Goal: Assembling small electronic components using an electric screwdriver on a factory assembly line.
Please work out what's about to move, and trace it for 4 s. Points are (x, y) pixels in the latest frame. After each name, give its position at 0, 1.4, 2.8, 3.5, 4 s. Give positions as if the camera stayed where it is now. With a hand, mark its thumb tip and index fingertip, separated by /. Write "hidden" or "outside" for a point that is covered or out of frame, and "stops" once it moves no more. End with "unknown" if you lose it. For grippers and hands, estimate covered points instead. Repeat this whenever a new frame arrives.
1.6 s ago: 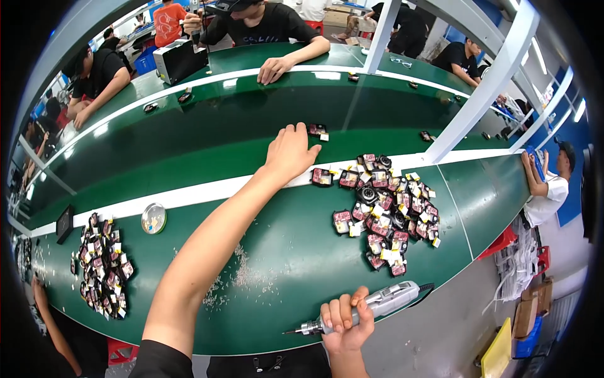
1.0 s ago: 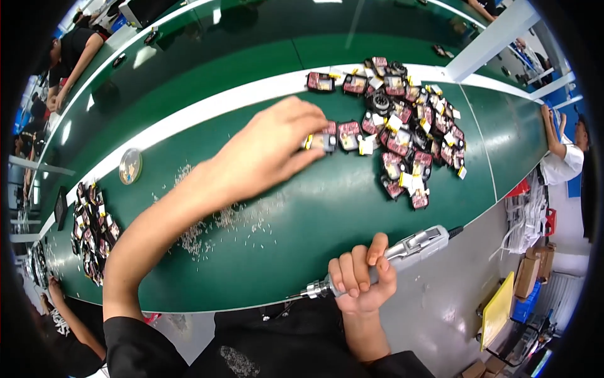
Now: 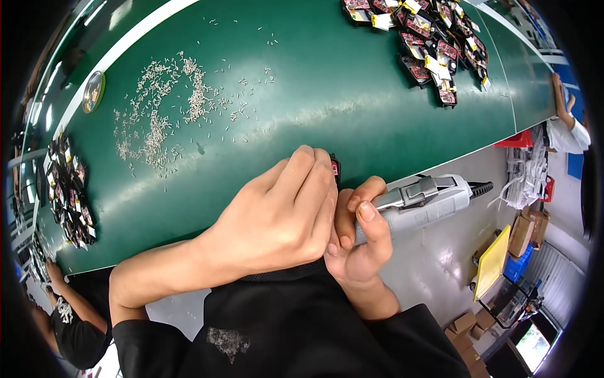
silver electric screwdriver: (406, 206) (456, 154) (393, 158) (389, 158) (366, 235)
left hand: (299, 199)/(320, 166) (303, 199)/(318, 168) (118, 116)/(118, 107) (109, 120)/(107, 120) (204, 230)/(220, 233)
right hand: (362, 205)/(359, 205) (460, 140)/(434, 141) (390, 139)/(376, 147) (388, 140)/(372, 149) (492, 197)/(458, 211)

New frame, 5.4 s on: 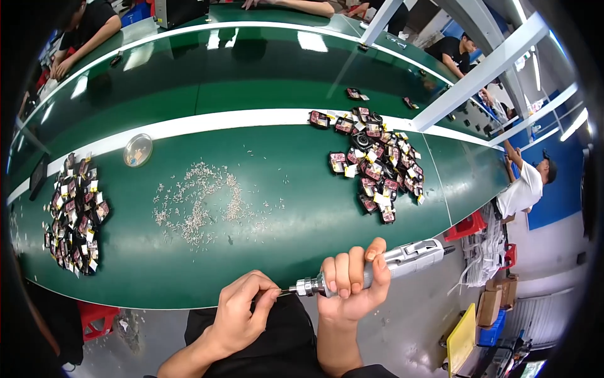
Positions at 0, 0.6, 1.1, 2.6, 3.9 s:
silver electric screwdriver: (376, 267) (384, 248) (382, 242) (356, 279) (373, 250)
small black electronic module: (354, 94) (354, 94) (352, 96) (327, 249) (311, 256)
tiny silver screw: (281, 291) (300, 261) (300, 263) hidden hidden
left hand: (274, 290)/(272, 292) (273, 167)/(268, 169) (346, 100)/(337, 85) (289, 275)/(308, 256) (286, 281)/(305, 261)
right hand: (382, 255)/(372, 258) (399, 231)/(391, 234) (378, 238)/(370, 240) (337, 276)/(333, 275) (389, 238)/(373, 247)

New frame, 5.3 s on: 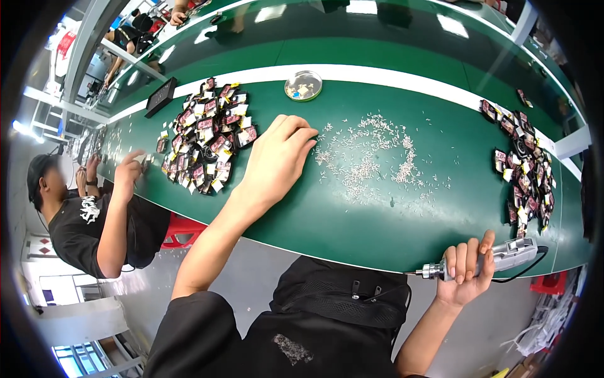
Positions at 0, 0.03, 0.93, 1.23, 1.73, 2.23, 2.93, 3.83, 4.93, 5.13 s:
silver electric screwdriver: (486, 260) (486, 260) (485, 259) (485, 259) (483, 260) (478, 296) (478, 289) (507, 278) (497, 290) (495, 291)
tiny silver screw: hidden hidden hidden hidden (357, 201) (394, 277) (404, 274) (442, 262) (433, 275) (430, 275)
left hand: (309, 144)/(312, 132) (310, 144)/(313, 133) (312, 139)/(317, 132) (306, 132)/(309, 128) (345, 201)/(353, 195) (388, 269)/(387, 272) (398, 269)/(398, 269) (434, 255)/(445, 238) (433, 268)/(427, 279) (429, 270)/(421, 274)

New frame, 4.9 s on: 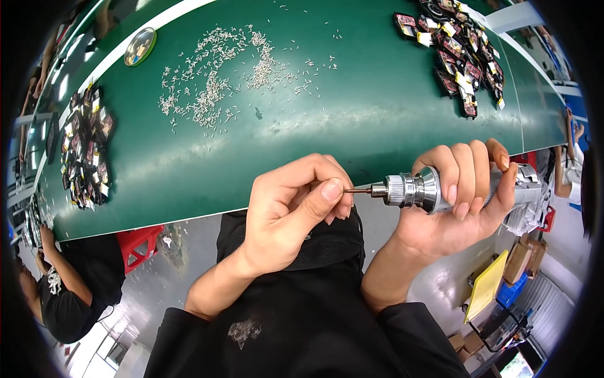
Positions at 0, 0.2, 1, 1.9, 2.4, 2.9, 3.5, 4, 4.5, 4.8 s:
silver electric screwdriver: (462, 189) (461, 191) (461, 159) (451, 148) (436, 192) (431, 189) (432, 188) (475, 189) (471, 155) (472, 157)
small black electronic module: outside outside outside outside (426, 128) (422, 134) (412, 135) (398, 145) (386, 140) (390, 146)
tiny silver screw: (346, 191) (346, 190) (345, 164) (345, 182) (339, 235) hidden hidden (378, 194) hidden hidden
left hand: (339, 182)/(342, 199) (340, 185)/(334, 193) (276, 64)/(265, 74) (362, 43)/(384, 20) (349, 155)/(385, 131) (347, 164)/(375, 140) (345, 171)/(372, 149) (336, 176)/(369, 152) stops
right hand: (517, 170)/(508, 167) (516, 170)/(508, 170) (475, 141)/(465, 142) (453, 141)/(444, 144) (432, 185)/(423, 189) (406, 178)/(398, 182) (411, 178)/(399, 179) (499, 184)/(480, 178) (526, 150)/(499, 140) (518, 143)/(487, 148)

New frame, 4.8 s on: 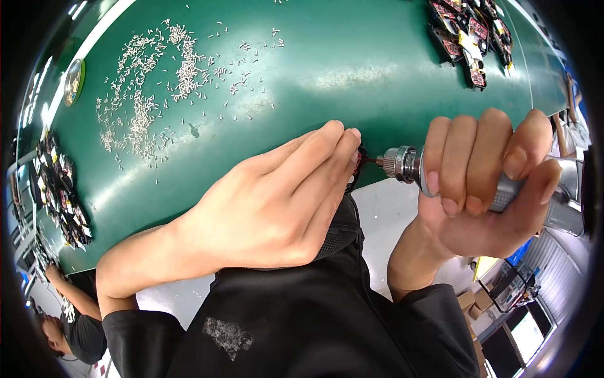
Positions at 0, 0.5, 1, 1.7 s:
silver electric screwdriver: (491, 177) (519, 198) (442, 138) (437, 147)
small black electronic module: (356, 168) (333, 171) hidden hidden
left hand: (299, 183)/(337, 150) (308, 183)/(328, 151) (57, 228)/(43, 220) (103, 145)/(97, 133)
right hand: (560, 167)/(516, 169) (506, 220)/(493, 183) (479, 109)/(455, 123) (466, 115)/(448, 132)

